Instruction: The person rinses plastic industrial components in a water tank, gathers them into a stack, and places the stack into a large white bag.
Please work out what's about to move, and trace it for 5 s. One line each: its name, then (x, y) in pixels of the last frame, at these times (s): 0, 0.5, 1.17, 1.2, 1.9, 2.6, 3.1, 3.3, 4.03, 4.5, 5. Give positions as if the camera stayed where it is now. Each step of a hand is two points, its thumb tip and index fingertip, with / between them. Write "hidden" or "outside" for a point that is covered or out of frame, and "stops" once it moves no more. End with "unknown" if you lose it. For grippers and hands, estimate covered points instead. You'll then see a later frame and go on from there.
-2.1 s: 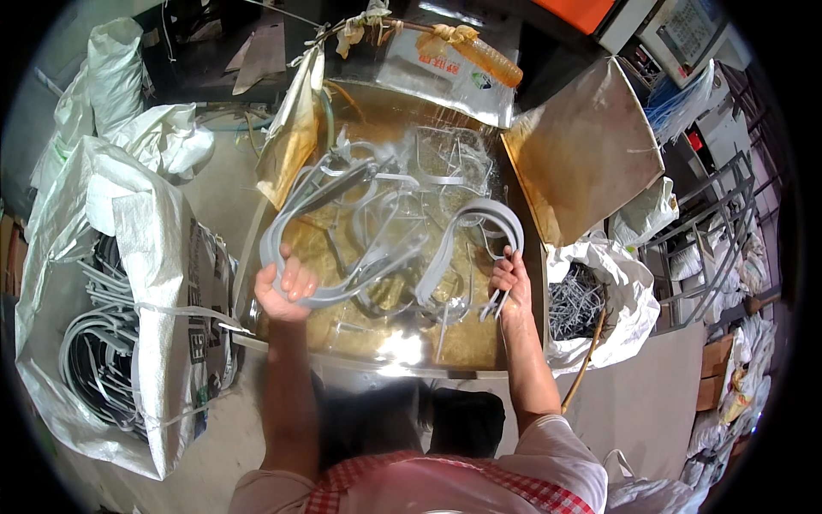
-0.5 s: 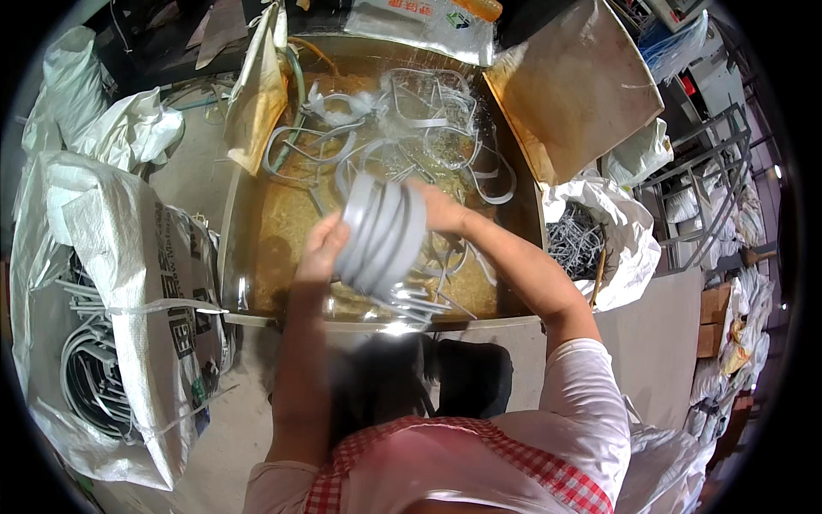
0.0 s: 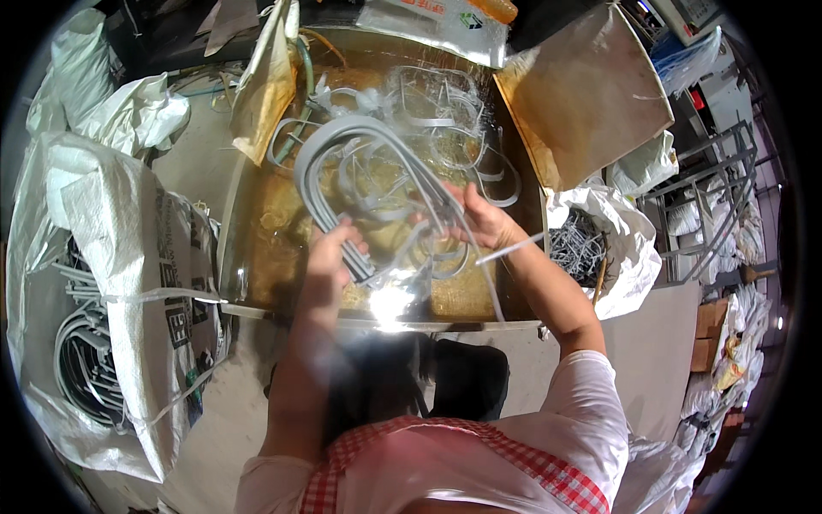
stack of gray plastic handles: (360, 173) (348, 170) (332, 201) (336, 201) (432, 155) hidden (142, 304) (113, 315) (93, 343) stops
thin gray plastic sprues: (482, 254) (431, 262) (583, 261) (604, 261) hidden hidden hidden hidden hidden hidden hidden
stack of gray plastic handles: hidden hidden hidden hidden hidden hidden hidden hidden (445, 262) (422, 260) (415, 223)
curved gray plastic handle: hidden hidden hidden hidden hidden hidden hidden hidden hidden (450, 250) (472, 197)
left hand: (349, 229)/(341, 217) (340, 221)/(334, 211) (331, 231)/(329, 238) (332, 231)/(330, 238) (382, 251)/(321, 180) unknown
right hand: (465, 194)/(417, 186) (429, 231)/(398, 222) (582, 244)/(597, 239) (608, 242)/(621, 240) (445, 221)/(437, 195) unknown

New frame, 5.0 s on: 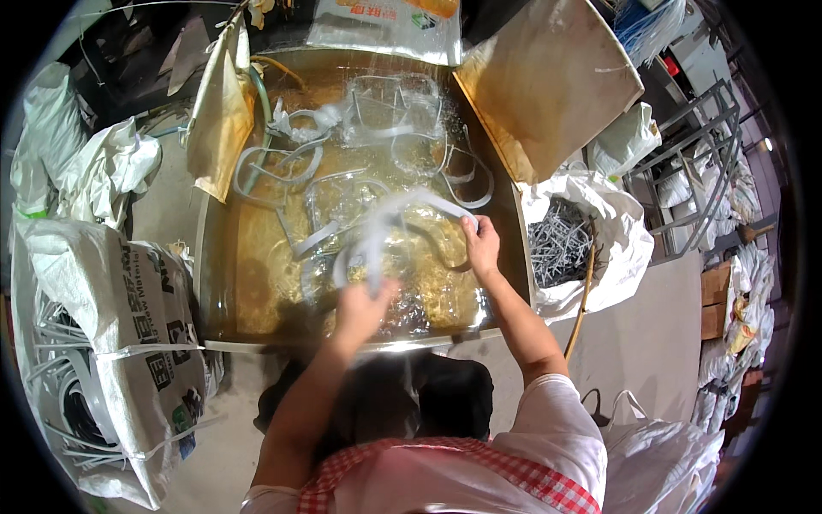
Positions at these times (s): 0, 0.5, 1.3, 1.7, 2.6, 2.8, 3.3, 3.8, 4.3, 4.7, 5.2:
stack of gray plastic handles: (372, 244) (265, 225) (247, 215) (219, 216) (308, 251) (302, 252) (290, 264) (322, 249) (285, 235) (288, 239) (287, 227)
curved gray plastic handle: (437, 206) (475, 244) hidden hidden hidden hidden hidden hidden hidden hidden hidden
curved gray plastic handle: (321, 231) (321, 231) (321, 231) (321, 231) (350, 232) (349, 224) (414, 179) (357, 223) hidden hidden hidden
curved gray plastic handle: hidden hidden hidden hidden hidden hidden hidden hidden hidden (414, 201) (385, 255)
left hand: (383, 281)/(377, 286) (286, 239)/(300, 244) (262, 241)/(275, 251) (231, 235)/(250, 246) (329, 262)/(326, 243) (324, 257)/(320, 236) (284, 254)/(290, 234) (344, 281)/(344, 267) (261, 267)/(280, 248) (255, 265)/(277, 250) (329, 271)/(325, 240)
right hand: (461, 222)/(466, 223) (529, 204)/(511, 214) (454, 227)/(457, 209) (345, 306)/(329, 268) (347, 299)/(347, 275) (355, 288)/(349, 259) (429, 213)/(427, 196) (379, 229)/(366, 212) (380, 245)/(364, 269) (449, 182)/(436, 179) (396, 242)/(395, 229)

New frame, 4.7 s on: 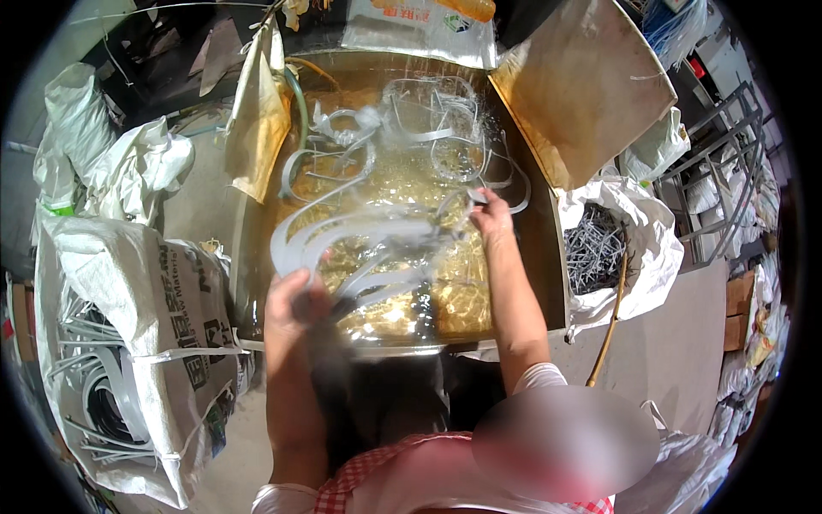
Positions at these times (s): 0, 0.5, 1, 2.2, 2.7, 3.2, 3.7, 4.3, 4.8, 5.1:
stack of gray plastic handles: (334, 242) (331, 231) (390, 284) (318, 242) (385, 255) (403, 304) (391, 223) (355, 215) (325, 208) (332, 221)
curved gray plastic handle: (456, 206) (430, 259) (430, 314) (423, 319) (412, 231) hidden hidden hidden hidden hidden
thin gray plastic sprues: hidden hidden hidden hidden hidden hidden hidden (428, 249) (394, 264) (367, 284)
left hand: (301, 267)/(322, 252) (376, 274)/(372, 243) (392, 315)/(414, 278) (356, 280)/(352, 245) (413, 292)/(413, 261) (390, 310)/(416, 289) (337, 239)/(325, 228) (363, 259)/(363, 253) (344, 254)/(346, 247) (346, 268)/(356, 264)
right hand: (490, 187)/(477, 184) (440, 247)/(440, 234) (398, 261)/(368, 224) (434, 273)/(444, 265) (436, 231)/(438, 209) (412, 273)/(390, 255) (434, 237)/(431, 231) (459, 208)/(415, 204) (443, 234)/(382, 221) (425, 260)/(363, 223)

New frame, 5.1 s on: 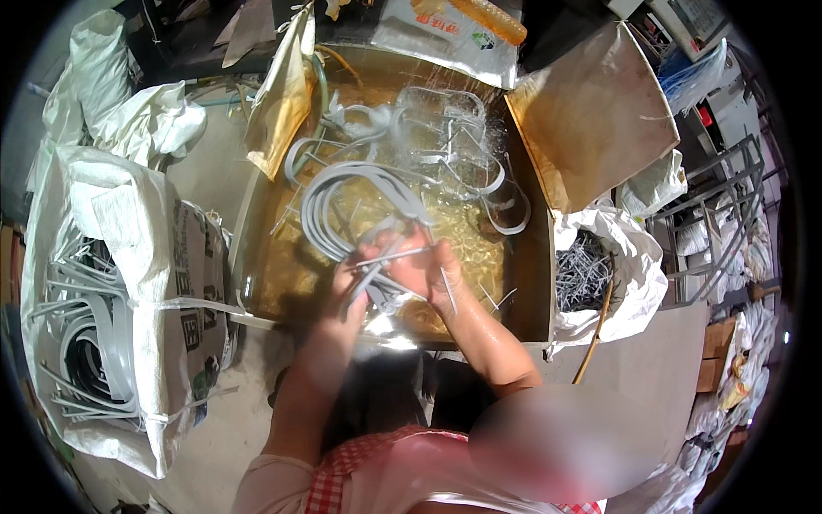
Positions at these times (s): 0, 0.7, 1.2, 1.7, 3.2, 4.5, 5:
stack of gray plastic handles: (353, 206) (366, 187) (442, 214) hidden (62, 243) hidden hidden
left hand: (359, 252)/(369, 249) (340, 243)/(317, 217) (300, 285)/(186, 221) unknown
right hand: (452, 246)/(394, 207) (567, 274)/(606, 245) (449, 207)/(424, 196) (21, 186)/(54, 121) (99, 70)/(117, 82) (462, 253)/(463, 247) (432, 205)/(452, 185)

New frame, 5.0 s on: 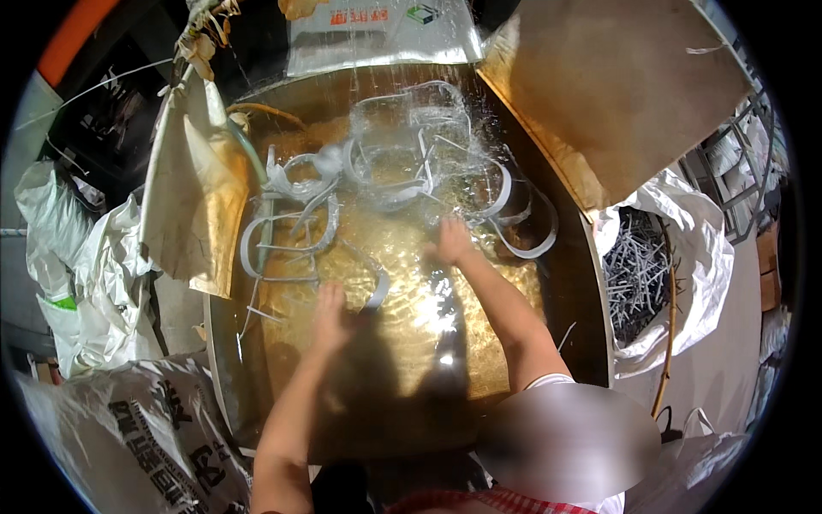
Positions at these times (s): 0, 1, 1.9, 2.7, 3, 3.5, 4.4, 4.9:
curved gray plastic handle: (385, 173) (385, 173) (385, 173) (390, 245) (382, 116) hidden hidden hidden
left hand: (356, 322)/(334, 286) (385, 324)/(365, 287) (436, 438)/(430, 397) (422, 447)/(420, 412) (424, 448)/(424, 412) (418, 444)/(419, 408) (419, 439)/(418, 402) (419, 430)/(422, 397)
right hand: (425, 251)/(442, 215) (409, 209)/(401, 189) (427, 265)/(425, 247) (456, 229)/(447, 229) (458, 84)/(459, 49) (478, 196)/(476, 202) (505, 274)/(515, 255) (490, 390)/(490, 387)

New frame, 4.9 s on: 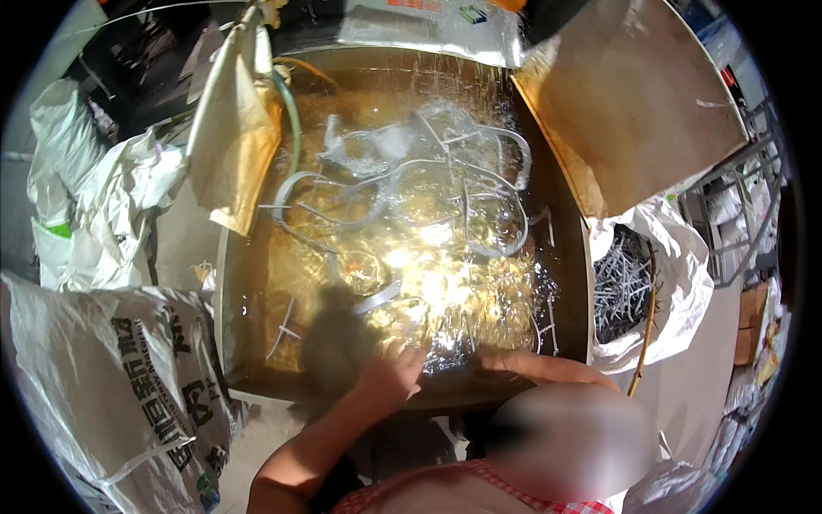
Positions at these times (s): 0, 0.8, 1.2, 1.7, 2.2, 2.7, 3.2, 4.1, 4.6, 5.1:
deformed gray plastic lump: (366, 148) (371, 162) (378, 172) (373, 174) (382, 171) (368, 178) (458, 138) (620, 174) (649, 189) (622, 235)
left hand: (416, 385)/(426, 353) (399, 384)/(402, 346) (404, 385)/(409, 347) (403, 383)/(407, 347) (403, 384)/(408, 346) (418, 380)/(421, 351) (440, 392)/(439, 359) (453, 400)/(456, 366) (445, 374)/(434, 337) (450, 388)/(445, 354)
right hand: (477, 367)/(476, 365) (379, 211)/(387, 186) (382, 186)/(411, 185) (393, 177)/(417, 158) (401, 187)/(405, 187) (400, 195)/(407, 188) (476, 174)/(465, 171) (593, 190)/(586, 188) (616, 217)/(610, 219) (566, 228)/(546, 222)

